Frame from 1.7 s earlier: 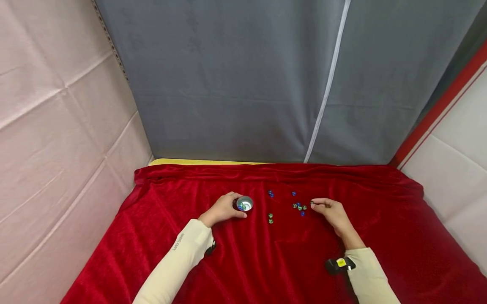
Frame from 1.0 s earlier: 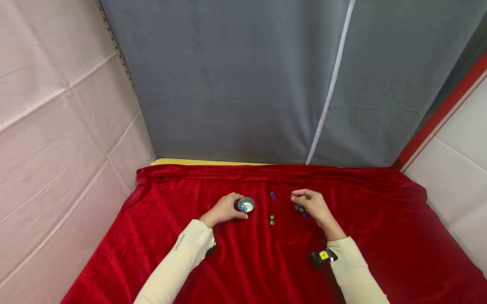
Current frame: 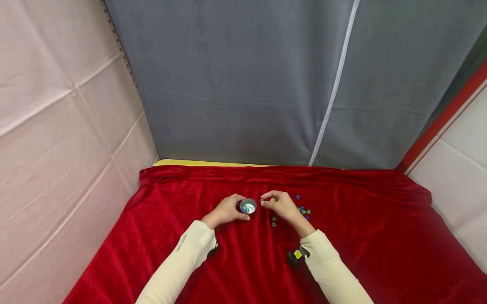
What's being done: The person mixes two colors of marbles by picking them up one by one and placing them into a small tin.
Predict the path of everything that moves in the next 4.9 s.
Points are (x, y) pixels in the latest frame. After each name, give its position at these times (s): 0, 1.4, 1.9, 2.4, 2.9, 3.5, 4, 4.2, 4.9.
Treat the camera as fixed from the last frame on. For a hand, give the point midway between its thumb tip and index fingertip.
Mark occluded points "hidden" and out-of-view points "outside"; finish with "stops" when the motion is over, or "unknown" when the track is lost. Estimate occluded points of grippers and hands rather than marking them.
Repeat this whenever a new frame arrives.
green glass marble: (308, 211) (308, 211) (308, 211) (308, 211) (308, 210) (309, 209) (309, 208) (309, 209) (309, 198)
right hand: (261, 203) (291, 194) (305, 201) (311, 207) (311, 210) (310, 211) (310, 210) (310, 210) (310, 200)

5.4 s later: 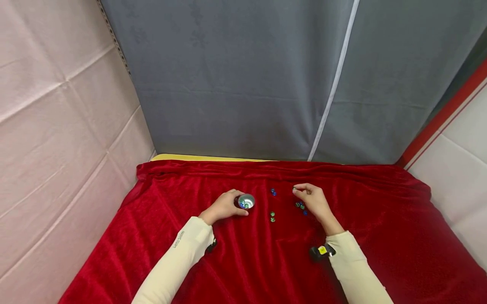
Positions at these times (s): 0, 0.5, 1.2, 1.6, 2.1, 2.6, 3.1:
green glass marble: (294, 188) (276, 189) (257, 197) (254, 197) hidden hidden hidden
right hand: (295, 190) (276, 191) (255, 198) (253, 199) (251, 201) (255, 201) (268, 200)

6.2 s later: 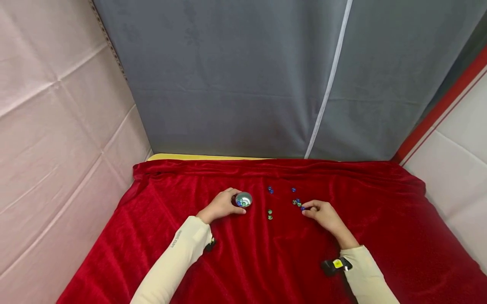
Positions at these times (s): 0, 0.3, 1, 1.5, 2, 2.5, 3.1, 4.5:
blue glass marble: (303, 209) (303, 206) (288, 197) (273, 193) (264, 193) (257, 194) hidden hidden
right hand: (304, 211) (304, 209) (289, 200) (274, 196) (264, 195) (255, 197) (249, 199) (290, 195)

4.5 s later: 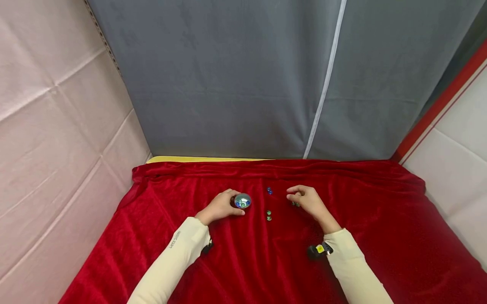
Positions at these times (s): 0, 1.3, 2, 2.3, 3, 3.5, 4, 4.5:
green glass marble: hidden (298, 204) (298, 204) (298, 205) (298, 202) (293, 196) (279, 193) (262, 192)
right hand: (288, 195) (301, 205) (300, 206) (300, 205) (300, 204) (295, 199) (280, 195) (262, 195)

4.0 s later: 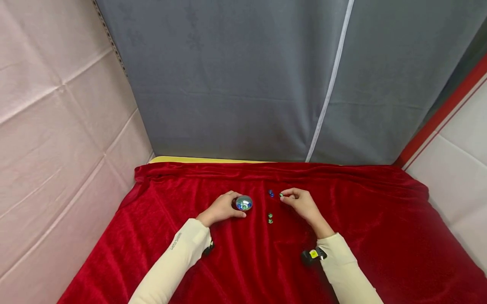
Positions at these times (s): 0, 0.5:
green glass marble: (281, 195) (264, 194)
right hand: (282, 198) (264, 197)

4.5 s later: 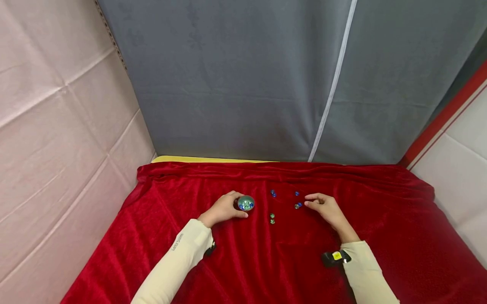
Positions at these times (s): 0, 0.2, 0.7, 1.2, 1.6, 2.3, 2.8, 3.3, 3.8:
blue glass marble: (299, 204) (299, 204) (299, 204) (300, 204) (300, 203) (303, 200) (296, 193) (279, 192) (261, 193)
right hand: (307, 202) (305, 203) (303, 206) (302, 206) (302, 206) (303, 202) (298, 196) (280, 194) (261, 196)

